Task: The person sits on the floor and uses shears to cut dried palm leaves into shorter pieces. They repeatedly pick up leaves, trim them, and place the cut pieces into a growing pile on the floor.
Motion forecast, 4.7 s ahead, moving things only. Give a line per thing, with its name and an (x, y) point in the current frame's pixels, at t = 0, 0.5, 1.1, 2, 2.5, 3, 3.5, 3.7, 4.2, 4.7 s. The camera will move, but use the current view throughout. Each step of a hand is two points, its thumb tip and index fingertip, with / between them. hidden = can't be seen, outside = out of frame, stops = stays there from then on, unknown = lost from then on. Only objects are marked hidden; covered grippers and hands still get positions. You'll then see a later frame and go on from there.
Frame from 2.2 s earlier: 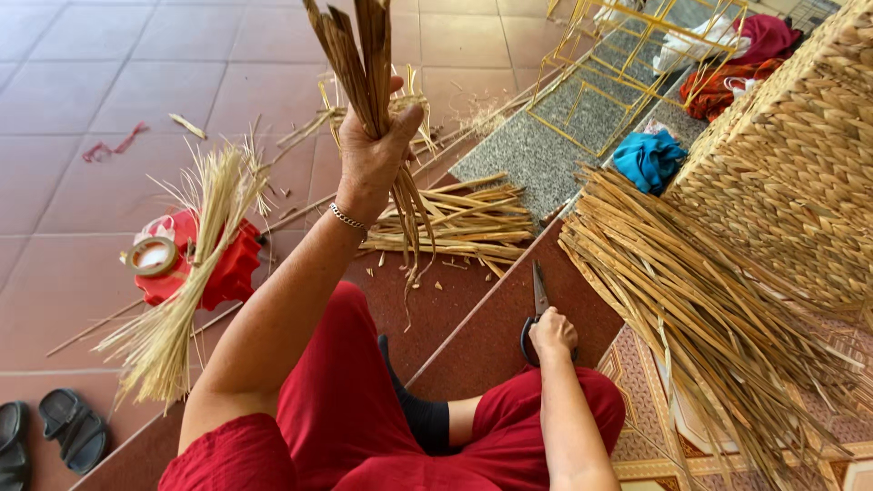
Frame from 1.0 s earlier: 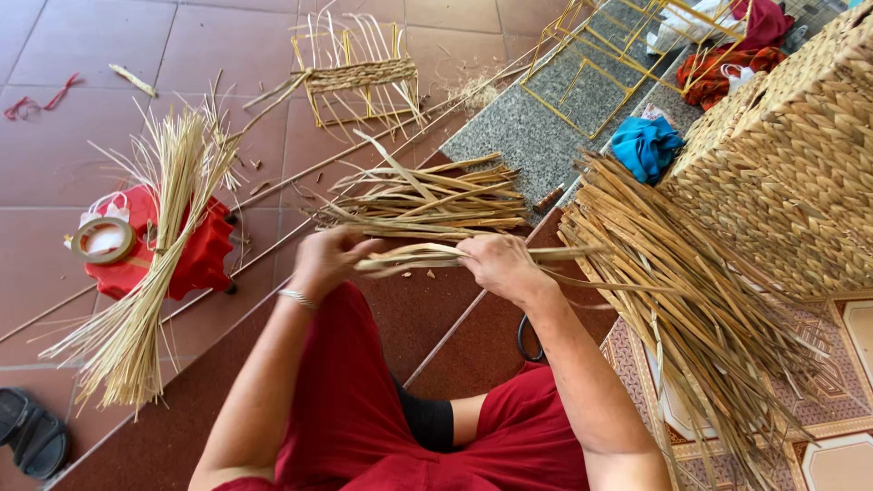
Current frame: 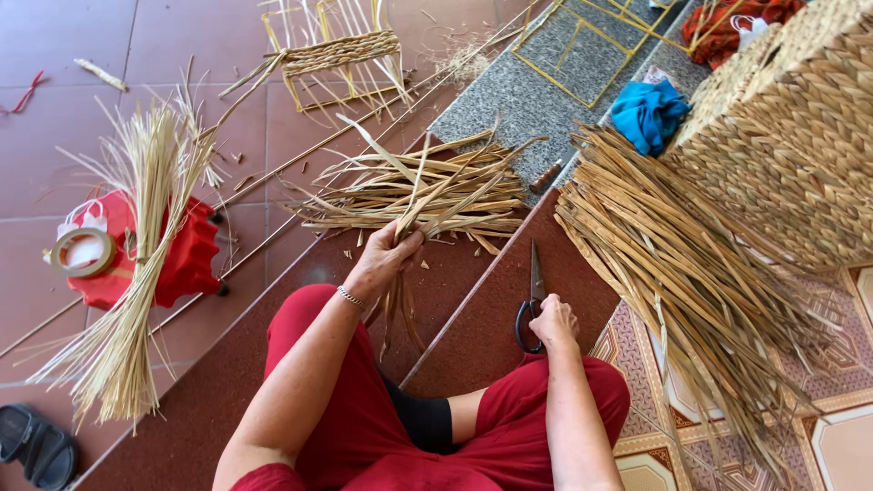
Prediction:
black-handled metal shears: (535, 301) (554, 287) (488, 289) (516, 277) (534, 264) (552, 275) (503, 285) (505, 288) (516, 283) (521, 276)
small bunch of dried palm leaves: (404, 239) (386, 230) (394, 235) (397, 241) (396, 250) (399, 247) (407, 250) (410, 250) (419, 259) (422, 265)
left hand: (421, 235)/(423, 236) (402, 232)/(405, 225) (408, 238)/(412, 233) (410, 248)/(416, 246) (406, 261)/(412, 258) (398, 238)/(419, 245) (416, 258)/(421, 242) (418, 255)/(426, 242) (429, 265)/(436, 247) (431, 269)/(436, 256)
right hand: (536, 321)/(546, 303) (548, 290)/(551, 278) (486, 308)/(479, 276) (524, 291)/(496, 271) (552, 271)/(518, 250) (556, 293)/(538, 257) (496, 302)/(499, 273) (503, 304)/(496, 279) (518, 296)/(507, 268) (516, 285)/(510, 268)

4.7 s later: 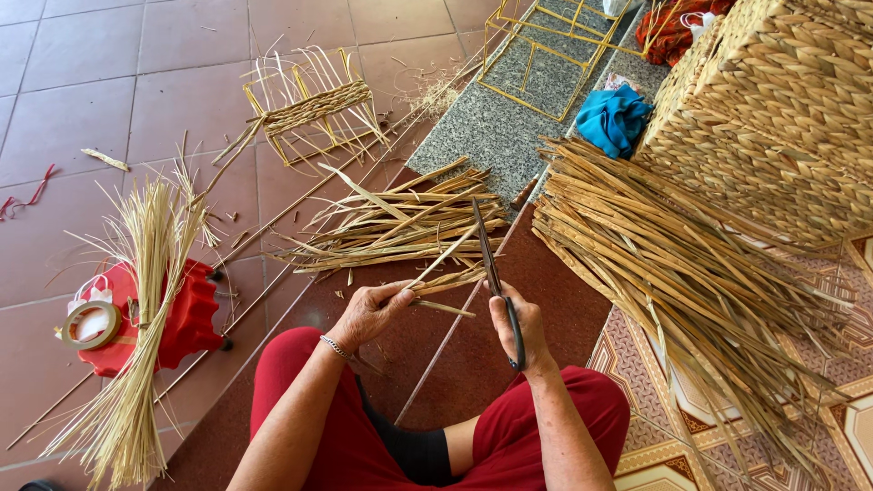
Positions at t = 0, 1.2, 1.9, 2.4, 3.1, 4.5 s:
black-handled metal shears: (498, 289) (573, 247) (649, 252) (677, 263) (653, 276) (518, 286)
small bunch of dried palm leaves: (402, 291) (372, 240) hidden hidden hidden hidden
small bunch of dried palm leaves: hidden hidden hidden (621, 271) (617, 265) (356, 198)
left hand: (411, 293)/(415, 280) (362, 221)/(367, 233) (544, 245)/(563, 215) (555, 255)/(571, 241) (519, 254)/(521, 248) (445, 270)/(448, 268)
right hand: (493, 299)/(489, 283) (582, 274)/(552, 275) (629, 288)/(610, 271) (633, 298)/(617, 277) (595, 297)/(602, 277) (497, 269)/(465, 253)

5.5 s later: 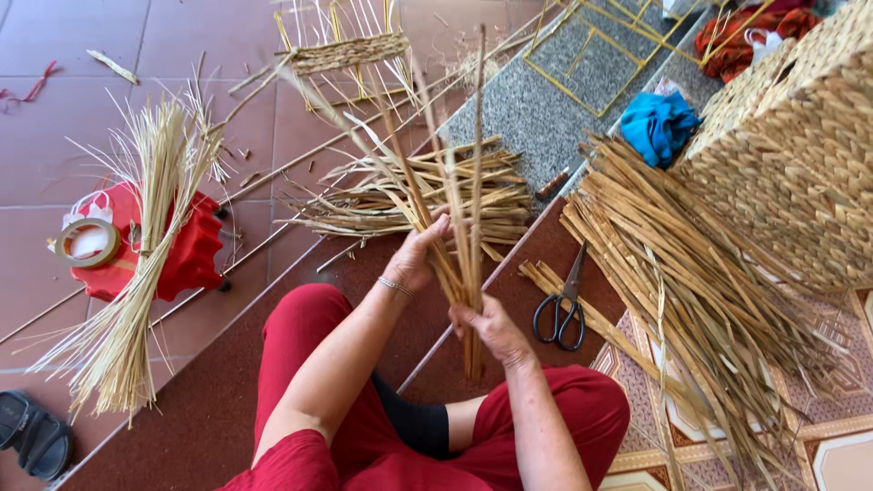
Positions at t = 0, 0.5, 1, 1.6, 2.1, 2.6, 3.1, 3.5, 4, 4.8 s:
black-handled metal shears: (566, 297) (566, 297) (560, 305) (577, 289) (510, 282) (506, 277) (537, 264) (530, 271) (581, 263) (567, 251)
small bunch of dried palm leaves: (443, 225) (426, 176) (417, 206) (408, 201) (408, 207) (409, 213) (416, 221) (418, 226) (418, 235) (418, 260)
left hand: (440, 220)/(456, 205) (439, 176)/(454, 169) (437, 214)/(435, 226) (423, 203)/(429, 219) (429, 215)/(430, 223) (432, 223)/(427, 230) (437, 238)/(436, 234) (441, 237)/(428, 241) (440, 252)/(408, 252) (444, 294)/(444, 265)
right hand: (454, 304)/(449, 306) (408, 332)/(416, 295) (553, 325)/(568, 312) (563, 294)/(588, 288) (509, 291)/(497, 274) (501, 280)/(488, 277) (532, 270)/(518, 249) (527, 275)/(507, 267) (569, 270)/(551, 245) (571, 256)/(535, 247)

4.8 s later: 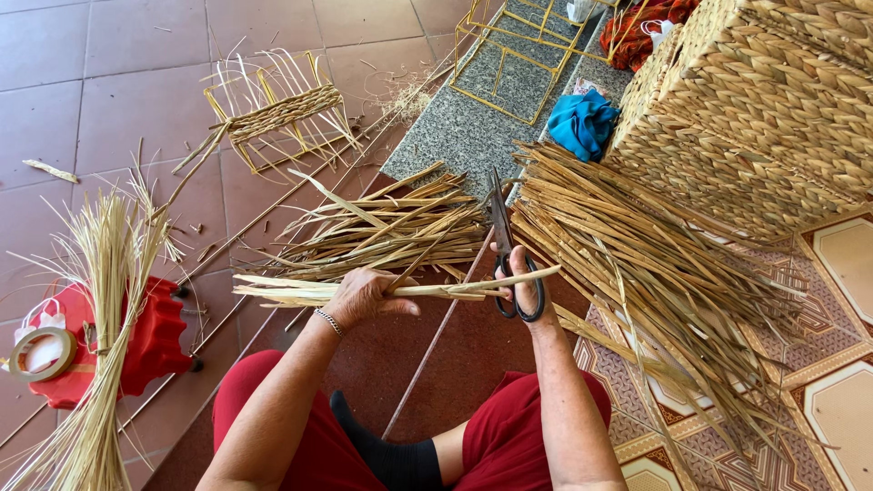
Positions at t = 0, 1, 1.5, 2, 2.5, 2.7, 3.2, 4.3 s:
black-handled metal shears: (507, 251) (519, 290) (516, 304) (516, 304) (516, 304) (516, 304) (512, 306) (468, 268)
small bunch of dried palm leaves: (382, 289) (232, 214) (315, 235) (430, 245) (432, 268) (405, 253) (378, 252) (396, 258)
left hand: (413, 317)/(410, 288) (247, 205)/(278, 198) (264, 215)/(298, 204) (412, 278)/(419, 289) (440, 284)/(446, 262) (418, 259)/(423, 262) (401, 250)/(402, 248) (416, 262)/(415, 263)
right hand: (524, 255)/(492, 253) (516, 304)/(533, 293) (460, 290)/(442, 278) (490, 227)/(482, 226) (451, 274)/(451, 256) (488, 293)/(504, 276) (507, 320)/(536, 303) (476, 279)/(464, 255)

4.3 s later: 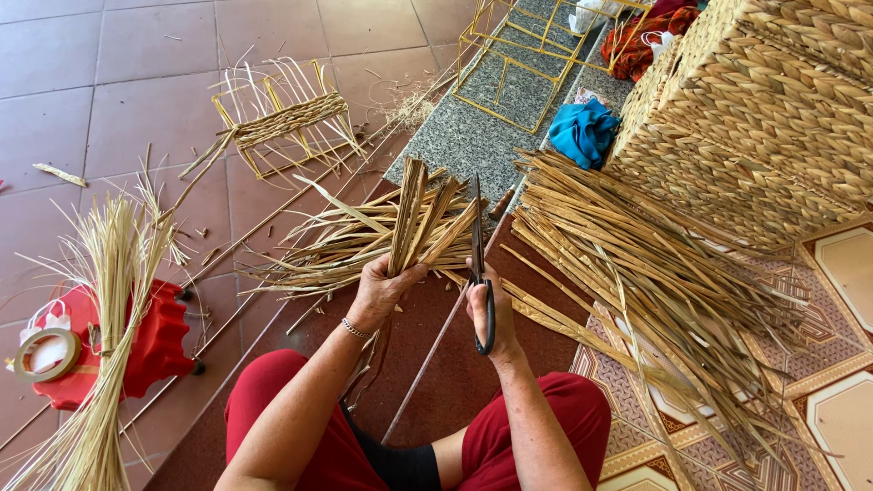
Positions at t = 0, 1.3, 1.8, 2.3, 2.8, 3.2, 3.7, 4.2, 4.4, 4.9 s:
black-handled metal shears: (479, 276) (482, 276) (462, 289) (470, 279) (470, 280) (474, 279) (480, 283) (482, 282) (482, 283) (498, 289)
small bunch of dried palm leaves: (401, 263) (412, 261) (409, 262) (412, 264) (403, 260) (401, 262) (402, 261) (416, 273) stops
left hand: (421, 268)/(420, 269) (425, 267)/(428, 268) (425, 265)/(430, 263) (424, 267)/(433, 265) (420, 262)/(422, 261) (423, 267)/(421, 265) (415, 260)/(423, 265) (428, 273)/(434, 282) stops
right hand: (481, 286)/(469, 262) (480, 285)/(467, 270) (475, 306)/(456, 279) (473, 290)/(454, 287) (476, 295)/(455, 283) (478, 291)/(459, 273) (486, 301)/(461, 275) (478, 292)/(460, 275) (479, 291)/(457, 285) (485, 294)/(465, 271)

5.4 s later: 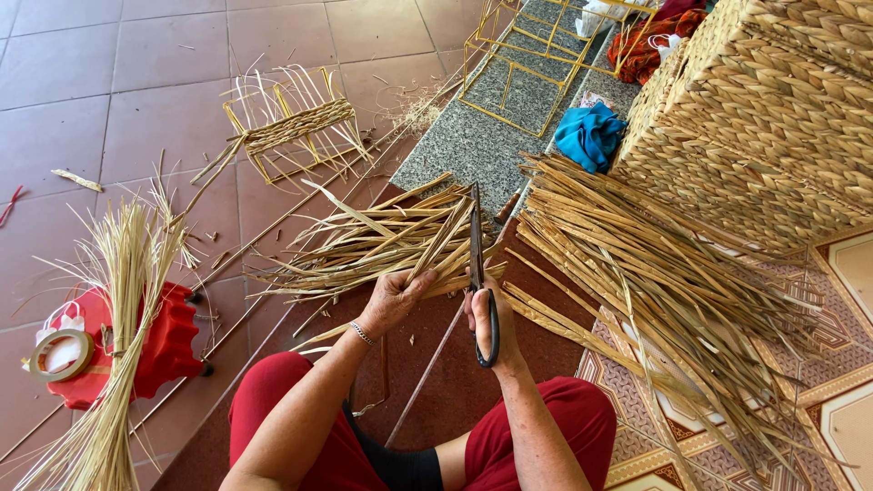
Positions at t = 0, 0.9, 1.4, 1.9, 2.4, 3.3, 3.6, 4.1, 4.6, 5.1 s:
black-handled metal shears: (479, 281) (477, 285) (482, 285) (538, 286) (542, 298) (547, 299) (552, 306) (547, 301) (542, 299) (534, 305)
small bunch of dried palm leaves: (415, 280) (413, 283) (413, 291) (343, 233) (336, 226) (378, 203) hidden hidden hidden hidden
pile of trimmed palm leaves: (371, 243) (371, 243) (371, 243) (371, 243) (371, 243) (371, 243) (399, 145) (385, 183) (379, 193) (375, 179)
left hand: (432, 276)/(436, 286) (427, 276)/(425, 298) (430, 280)/(428, 307) (365, 235)/(364, 233) (384, 204)/(378, 202) (413, 216)/(384, 175) (396, 213)/(370, 178) (362, 263)/(361, 210) (357, 253)/(356, 249) (354, 235)/(350, 234)
right hand: (484, 292)/(467, 274) (484, 299)/(465, 275) (483, 290)/(467, 287) (524, 284)/(539, 292) (532, 312)/(560, 298) (537, 313)/(561, 304) (540, 322)/(565, 310) (536, 317)/(559, 305) (533, 309)/(556, 301) (534, 303)/(553, 297)

